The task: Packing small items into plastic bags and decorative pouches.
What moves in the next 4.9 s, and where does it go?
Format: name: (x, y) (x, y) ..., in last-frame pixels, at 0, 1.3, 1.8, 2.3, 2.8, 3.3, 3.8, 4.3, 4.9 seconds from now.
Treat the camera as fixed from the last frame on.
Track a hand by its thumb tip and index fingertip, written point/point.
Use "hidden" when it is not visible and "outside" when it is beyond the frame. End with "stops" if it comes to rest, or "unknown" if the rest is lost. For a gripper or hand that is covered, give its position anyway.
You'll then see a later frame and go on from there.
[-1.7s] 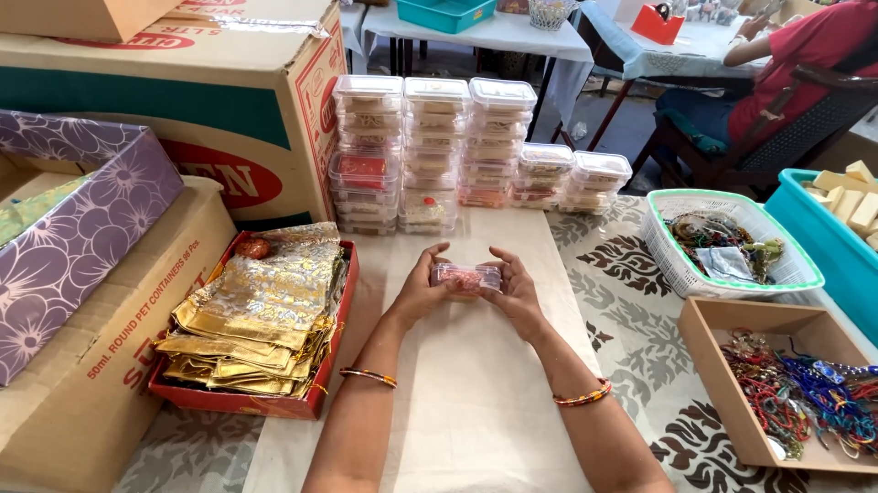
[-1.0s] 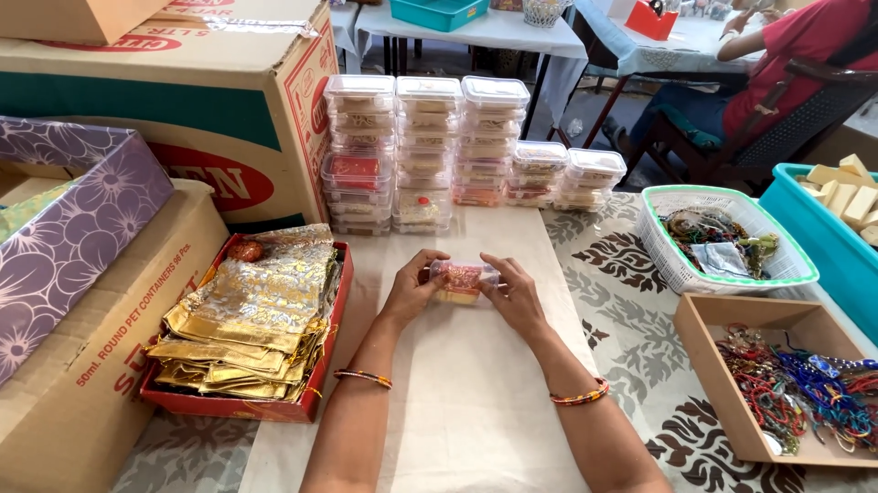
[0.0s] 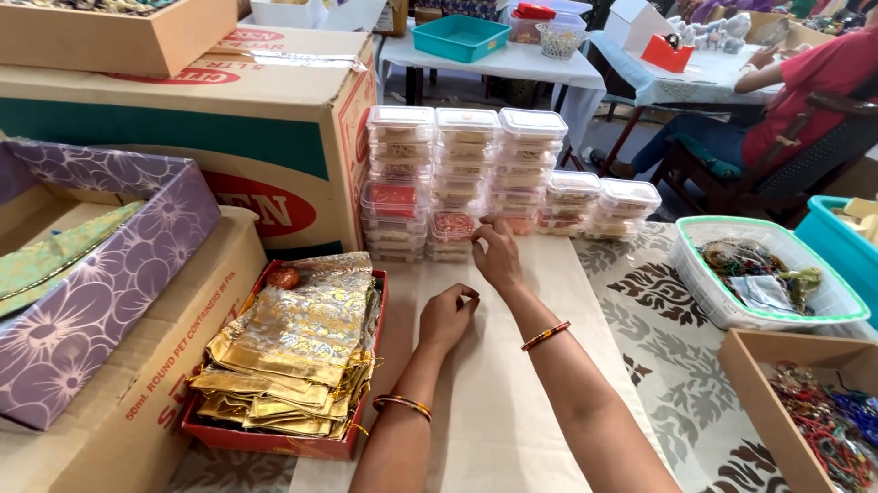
small crumpled plastic packet: (761, 293) (761, 293) (763, 258) (764, 227) (652, 266) (649, 275) stops
dark green cord: hidden hidden hidden (785, 228) (675, 249) (507, 347) (534, 303) (539, 305) (542, 302)
left hand: (476, 301)/(474, 295) (473, 305)/(469, 302) (473, 307)/(470, 306) (475, 307)/(472, 305) (485, 307)/(476, 282) (505, 305)/(508, 315) (475, 281)/(474, 299) (487, 286)/(491, 302) (505, 307)/(511, 313)
right hand: (474, 243)/(474, 237) (713, 253)/(713, 245) (728, 284)/(730, 282) (785, 202)/(782, 197) (649, 218)/(643, 203) (515, 291)/(514, 282) (595, 280)/(604, 271) (518, 302)/(519, 304) (515, 300)/(525, 303)

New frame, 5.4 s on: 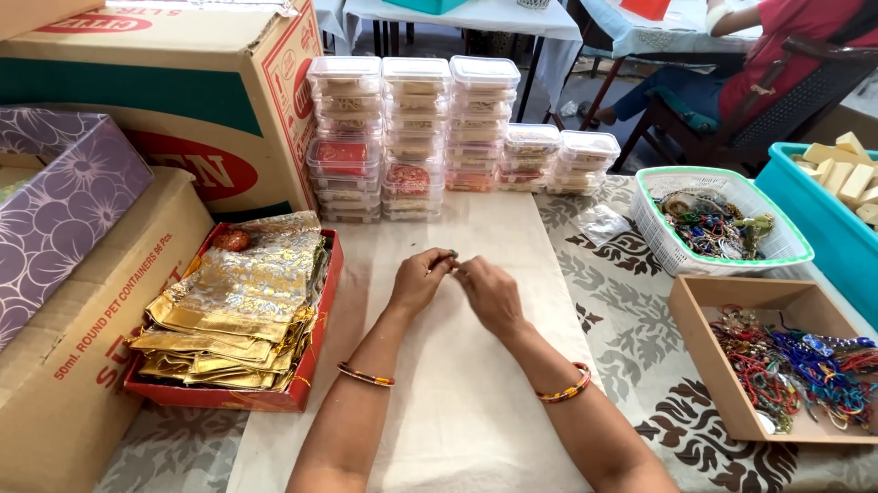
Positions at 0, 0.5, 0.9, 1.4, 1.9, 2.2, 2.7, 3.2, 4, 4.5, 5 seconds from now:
dark green cord: (454, 262) (458, 251) (450, 255) (458, 256) (454, 253) (445, 246) (461, 260) (471, 269) (454, 263) (458, 264) (466, 266)
left hand: (450, 259)/(453, 254) (454, 250)/(464, 244) (445, 255)/(451, 247) (459, 255)/(466, 261) (449, 257)/(458, 256) (442, 249)/(452, 247) (455, 262)/(464, 262) (456, 267)/(467, 268) (454, 253)/(455, 260) (454, 255)/(458, 267) (457, 268)/(464, 269)

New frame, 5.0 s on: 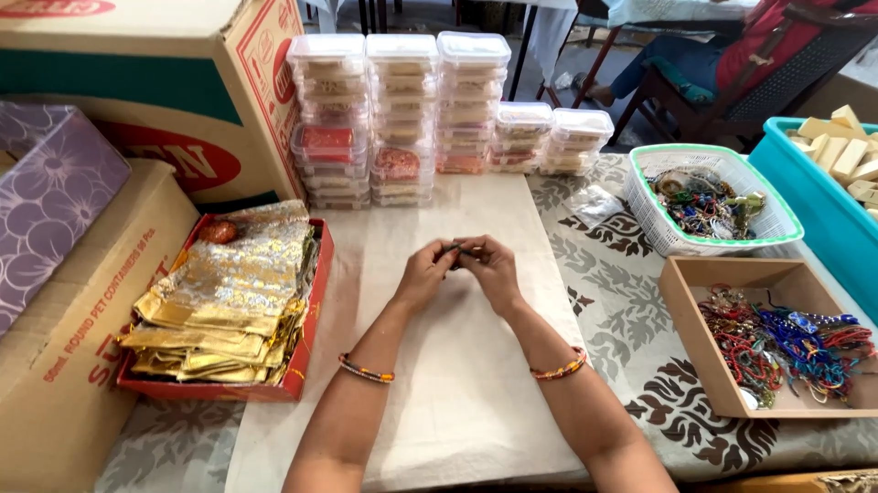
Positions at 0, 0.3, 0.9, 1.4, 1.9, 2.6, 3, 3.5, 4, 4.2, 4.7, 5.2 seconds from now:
dark green cord: (460, 249) (451, 261) (456, 269) (458, 272) (459, 272) (462, 258) (483, 240) (477, 240) (471, 242) (464, 245) (449, 271) (445, 265)
clear flat plastic bag: hidden hidden hidden hidden hidden (417, 226) (424, 234) (431, 250) (419, 250) (420, 250) (432, 255) (435, 254)
left hand: (451, 252)/(458, 252) (426, 229)/(416, 220) unknown
right hand: (459, 256)/(460, 249) (458, 259)/(456, 254) (461, 267)/(459, 261) (464, 269)/(462, 264) (462, 270)/(460, 264) (466, 256)/(466, 249) (491, 235)/(493, 231) (483, 238)/(486, 234) (477, 243)/(481, 237) (471, 246)/(475, 241) (455, 269)/(455, 262) (454, 271)/(459, 259)

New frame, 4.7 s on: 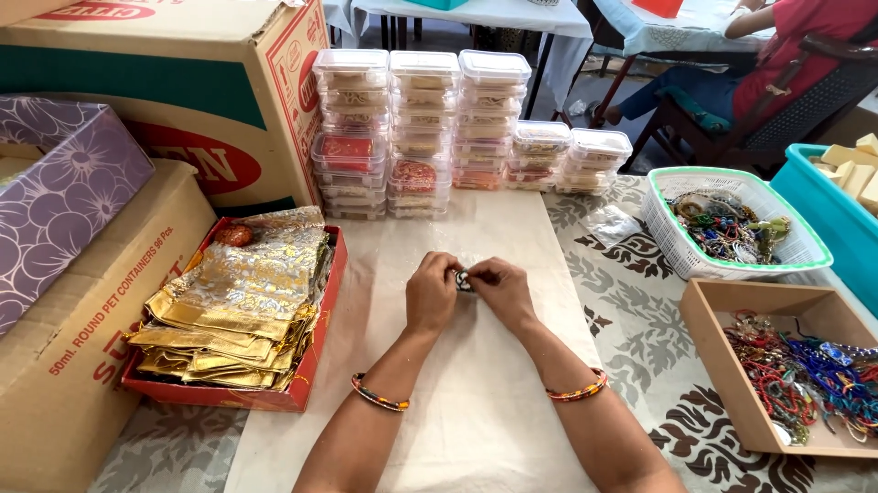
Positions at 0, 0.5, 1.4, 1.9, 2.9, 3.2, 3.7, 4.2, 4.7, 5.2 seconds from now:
dark green cord: (464, 281) (461, 274) (496, 245) (475, 248) (460, 282) (451, 276) (447, 272) (445, 271) (442, 275) (449, 288)
clear flat plastic bag: (447, 263) (451, 262) (485, 222) (487, 220) (489, 248) (482, 249) (479, 253) (474, 257) (478, 262) (471, 263)
left hand: (452, 269)/(454, 262) (449, 279)/(468, 254) (441, 251)/(414, 225) (433, 247)/(442, 230) (452, 256)/(460, 253) (450, 257)/(450, 242) (441, 257)/(440, 241) (437, 267)/(447, 254) (433, 267)/(444, 251) (446, 278)/(448, 261)
right hand: (470, 278)/(470, 272) (469, 280)/(475, 268) (524, 221)/(530, 203) (530, 224)/(530, 218) (507, 247)/(511, 240) (500, 253)/(506, 242) (504, 257)/(506, 250) (498, 261)/(499, 254) (498, 263)/(498, 254) (505, 266)/(504, 255)

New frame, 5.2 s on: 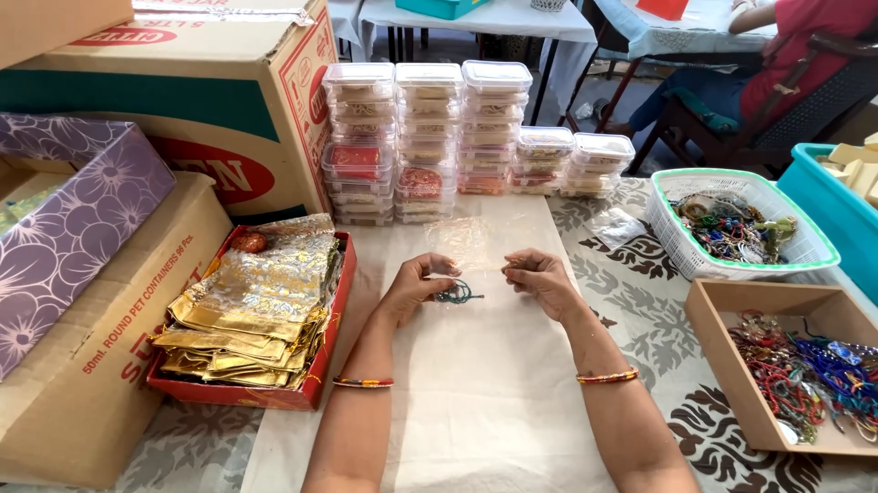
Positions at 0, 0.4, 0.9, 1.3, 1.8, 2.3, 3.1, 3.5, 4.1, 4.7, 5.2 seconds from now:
dark green cord: (456, 292) (452, 285) (453, 252) (454, 273) (455, 286) (470, 265) (478, 270) (474, 302) (478, 305) (473, 284) (477, 291)
clear flat plastic bag: (477, 267) (481, 279) (486, 251) (485, 266) (483, 282) (499, 246) (488, 254) (474, 271) (478, 281) (474, 280) (477, 289)
left hand: (453, 281)/(454, 265) (445, 273)/(451, 268) (440, 264)/(444, 252) (445, 263)/(444, 262) (446, 276)/(454, 267) (456, 264)/(462, 258) (469, 275)/(468, 255) (468, 275)/(469, 277) (470, 278)/(472, 277) (451, 272)/(461, 267) (469, 278)/(467, 273)
right hand: (510, 269)/(510, 258) (516, 268)/(511, 262) (533, 263)/(524, 240) (520, 259)/(522, 242) (520, 269)/(516, 263) (518, 246)/(503, 248) (486, 266)/(482, 263) (481, 274)/(478, 266) (482, 280)/(481, 269) (484, 283)/(476, 268) (486, 270)/(482, 269)

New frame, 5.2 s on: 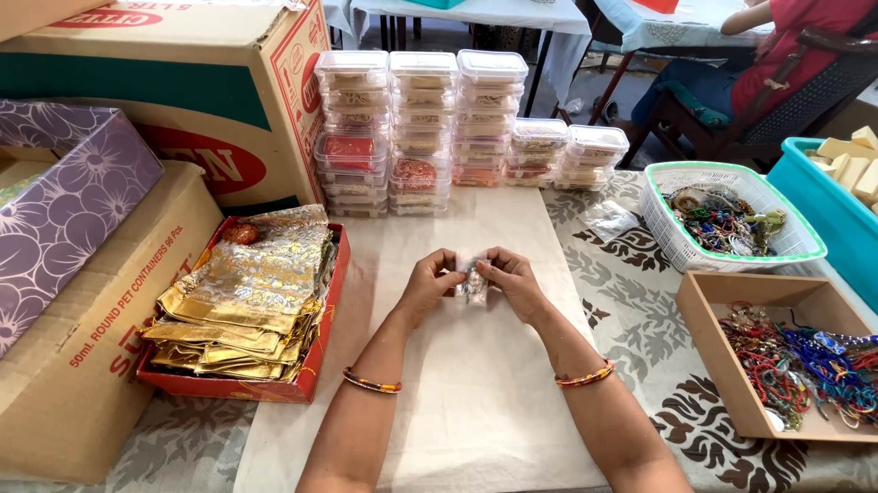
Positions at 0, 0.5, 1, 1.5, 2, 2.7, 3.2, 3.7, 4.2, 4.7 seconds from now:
dark green cord: (472, 283) (469, 277) (471, 282) (472, 287) (472, 284) (472, 263) (472, 249) (469, 250) (469, 250) (537, 219)
clear flat plastic bag: (472, 281) (469, 280) (471, 283) (472, 289) (473, 282) (467, 264) (471, 246) (470, 247) (469, 247) (541, 214)
gold and silver patterned pouch: (254, 274) (254, 274) (254, 274) (254, 274) (254, 274) (254, 274) (254, 274) (254, 284) (238, 270) (493, 232)
left hand: (463, 270)/(462, 266) (457, 264)/(465, 263) (459, 264)/(463, 261) (458, 269)/(460, 268) (465, 264)/(459, 257) (468, 262)/(472, 245) (319, 235)/(313, 218) (308, 259)/(270, 222) (293, 228)/(291, 226) (451, 205)/(448, 182)
right hand: (481, 261)/(477, 261) (481, 264)/(478, 264) (482, 265)/(475, 261) (482, 269)/(475, 265) (478, 268)/(478, 258) (473, 269)/(472, 258) (484, 248)/(483, 251) (481, 250)/(480, 253) (482, 251)/(480, 255) (541, 224)/(537, 229)

